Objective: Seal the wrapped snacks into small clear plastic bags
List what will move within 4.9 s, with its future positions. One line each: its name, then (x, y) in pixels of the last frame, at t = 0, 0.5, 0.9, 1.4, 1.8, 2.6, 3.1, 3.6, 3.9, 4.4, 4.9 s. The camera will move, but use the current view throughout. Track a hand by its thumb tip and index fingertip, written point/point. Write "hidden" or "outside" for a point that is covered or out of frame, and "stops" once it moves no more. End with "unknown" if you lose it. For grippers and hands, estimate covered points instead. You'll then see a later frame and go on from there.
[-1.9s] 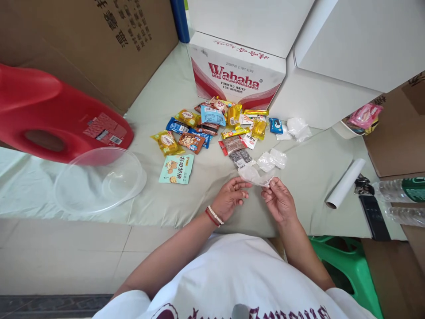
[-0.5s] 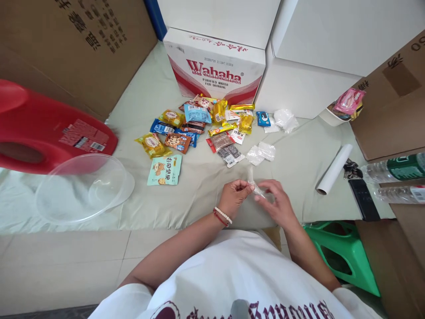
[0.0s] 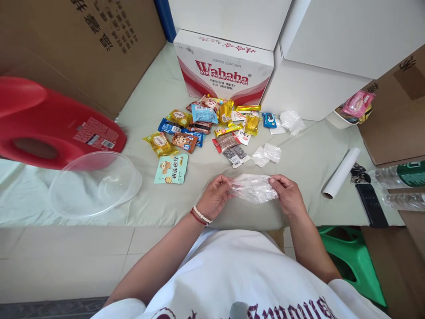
clear plastic bag: (253, 188) (237, 181) (233, 184) (244, 197) (236, 177) (233, 179) (233, 185) (249, 195) (249, 197) (228, 199) (240, 196)
left hand: (235, 182)/(228, 186) (224, 169)/(220, 178) (212, 164)/(210, 175) (230, 186)/(226, 193) (224, 176)/(222, 181) (223, 195)/(215, 180) (221, 191)/(214, 179) (229, 182)/(227, 190) (234, 186)/(241, 189) (193, 194)/(188, 188) (224, 186)/(222, 170)
right hand: (272, 179)/(271, 180) (249, 189)/(247, 186) (255, 187)/(257, 190) (287, 162)/(288, 163) (249, 176)/(250, 178) (227, 193)/(232, 195) (235, 189)/(238, 191) (279, 212)/(281, 217) (255, 185)/(260, 177) (261, 174)/(262, 175) (270, 187)/(269, 187)

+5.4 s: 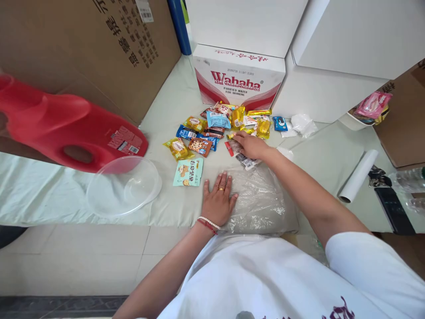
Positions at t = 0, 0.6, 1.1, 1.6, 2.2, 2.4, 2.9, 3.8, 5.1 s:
clear plastic bag: (256, 202) (256, 202) (256, 202) (256, 202) (244, 193) (246, 184) (242, 178) (254, 179) (246, 183)
red and dark snack packets: (239, 151) (246, 155) (258, 147) (242, 177) (249, 181) (249, 181) (249, 181) (252, 181) (243, 183)
left hand: (236, 194)/(232, 177) (236, 194)/(232, 177) (236, 192)/(231, 175) (232, 182)/(227, 168) (222, 229)/(225, 219) (218, 207)/(221, 210) (209, 163)/(210, 158) (242, 185)/(254, 178) (227, 188)/(226, 189)
right hand: (242, 149)/(234, 138) (241, 152)/(252, 148) (250, 149)/(257, 145) (247, 187)/(242, 169) (274, 220)/(269, 211) (280, 207)/(275, 209) (270, 173)/(272, 177) (250, 163)/(248, 163) (251, 186)/(239, 189)

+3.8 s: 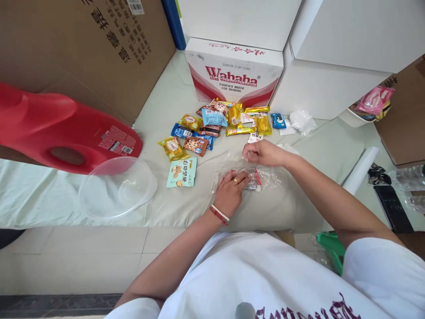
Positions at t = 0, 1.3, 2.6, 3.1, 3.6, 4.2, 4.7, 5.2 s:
clear plastic bag: (251, 178) (243, 182) (235, 179) (238, 178) (276, 169) (237, 199) (255, 188) (342, 138)
red and dark snack packets: (249, 180) (240, 182) (234, 179) (238, 178) (276, 169) (237, 199) (255, 188) (342, 138)
clear plastic bowl: (118, 188) (118, 188) (118, 188) (118, 188) (178, 193) (245, 198) (260, 189) (343, 134)
left hand: (239, 185)/(251, 177) (223, 188)/(222, 188) (226, 189)/(234, 174) (198, 198)/(199, 188) unknown
right hand: (246, 162)/(245, 162) (248, 186)/(236, 188) (241, 176)/(236, 173) (244, 184)/(241, 173) (285, 175)/(284, 164) (242, 192)/(239, 188) (276, 217)/(264, 214) (348, 150)/(346, 151)

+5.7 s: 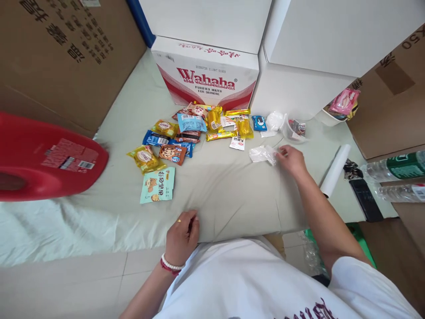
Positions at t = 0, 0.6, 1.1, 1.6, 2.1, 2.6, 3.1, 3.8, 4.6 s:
clear plastic bag: (270, 154) (241, 180) (244, 190) (255, 186) (249, 187) (255, 192) (245, 192) (246, 198) (235, 198)
left hand: (195, 220)/(198, 216) (240, 184)/(234, 189) (226, 190)/(218, 190) (245, 181)/(244, 188) (241, 190)/(237, 192) (252, 206)/(247, 208) (230, 200)/(224, 194) (239, 182)/(241, 185) (204, 177)/(214, 173)
right hand: (282, 151)/(281, 150) (245, 184)/(248, 184) (263, 177)/(266, 181) (259, 194)/(257, 194) (255, 207)/(249, 206) (252, 212)/(248, 204) (261, 192)/(262, 195) (261, 207)/(252, 198) (251, 178)/(253, 180)

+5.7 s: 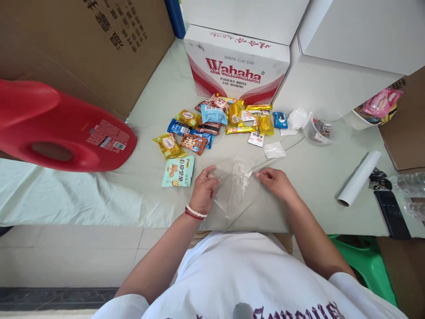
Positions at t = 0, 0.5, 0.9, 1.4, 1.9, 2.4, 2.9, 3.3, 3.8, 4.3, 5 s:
clear plastic bag: (234, 185) (231, 186) (234, 185) (232, 186) (233, 185) (245, 179) (261, 196) (250, 199) (250, 199) (250, 199) (249, 183)
yellow wrapped snack: (265, 124) (265, 124) (265, 124) (265, 124) (265, 124) (265, 124) (265, 124) (265, 124) (262, 186) (306, 139) (249, 176)
left hand: (222, 174)/(218, 169) (214, 163)/(223, 167) (217, 165)/(226, 167) (216, 167)/(224, 168) (209, 166)/(218, 167) (208, 186)/(201, 175) (240, 179)/(241, 164) (242, 183)/(240, 165) (242, 184)/(241, 165) (240, 180)/(238, 160) (219, 211)/(224, 209)
right hand: (257, 174)/(261, 179) (258, 172)/(258, 178) (240, 181)/(246, 189) (239, 180)/(244, 188) (260, 178)/(265, 181) (286, 181)/(288, 186) (301, 191)/(304, 197) (280, 139)/(285, 140) (274, 187)/(260, 174) (305, 149)/(302, 140) (276, 211)/(270, 205)

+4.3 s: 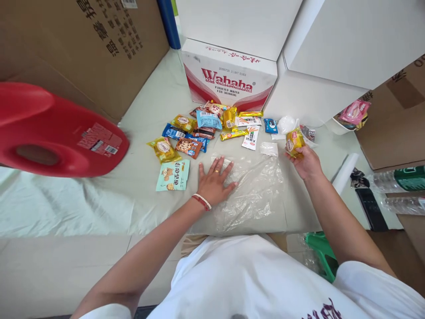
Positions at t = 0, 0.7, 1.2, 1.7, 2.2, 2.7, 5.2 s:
clear plastic bag: (251, 193) (243, 184) (236, 172) (241, 171) (244, 176) (246, 178) (318, 124)
yellow wrapped snack: (294, 142) (244, 177) (244, 177) (247, 174) (246, 177) (238, 179) (318, 124)
left hand: (235, 182)/(233, 162) (215, 213)/(220, 210) (202, 156)/(202, 151) (243, 185)/(252, 177) (242, 187)/(252, 178) (208, 164)/(211, 163) (197, 206)/(194, 201)
right hand: (294, 150)/(291, 142) (271, 210)/(265, 204) (267, 165)/(267, 169) (257, 154)/(255, 150) (245, 164)/(244, 167) (247, 187)/(234, 187) (330, 114)/(326, 118)

